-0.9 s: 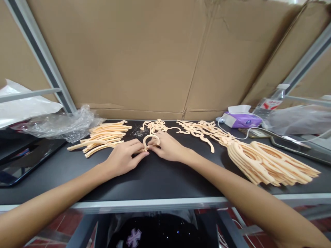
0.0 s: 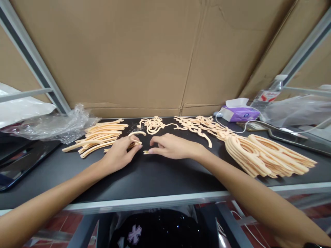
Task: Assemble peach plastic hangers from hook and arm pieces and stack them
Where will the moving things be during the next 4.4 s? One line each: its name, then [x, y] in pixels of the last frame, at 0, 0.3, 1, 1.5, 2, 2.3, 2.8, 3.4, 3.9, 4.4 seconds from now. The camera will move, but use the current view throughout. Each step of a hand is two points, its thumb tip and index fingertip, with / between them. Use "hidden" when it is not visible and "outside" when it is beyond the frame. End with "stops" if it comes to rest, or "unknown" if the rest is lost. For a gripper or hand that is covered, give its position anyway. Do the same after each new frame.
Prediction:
peach plastic hanger hook piece: [134, 135] [133, 139] [133, 147] [127, 151] [132, 150] [134, 149] [133, 148] [136, 145] [135, 139] [141, 145]
peach plastic hanger arm piece: [147, 152] [148, 146] [145, 146] [141, 150] [143, 150] [141, 150] [141, 152] [141, 152] [144, 147] [153, 139]
left hand: [141, 145]/[139, 146] [141, 145]/[137, 154] [141, 150]/[132, 157] [137, 150]/[129, 159] [136, 152]/[130, 160] [135, 152]/[131, 159] [133, 153]/[131, 159] [132, 152]/[132, 158] [137, 148]/[133, 154] [140, 147]/[141, 146]
right hand: [148, 156]/[151, 150] [149, 151]/[152, 153] [148, 147]/[153, 147] [146, 150]/[151, 150] [151, 147]/[151, 148] [150, 144]/[151, 147] [151, 147]/[154, 150] [144, 154]/[152, 156] [146, 148]/[154, 151] [156, 139]/[164, 145]

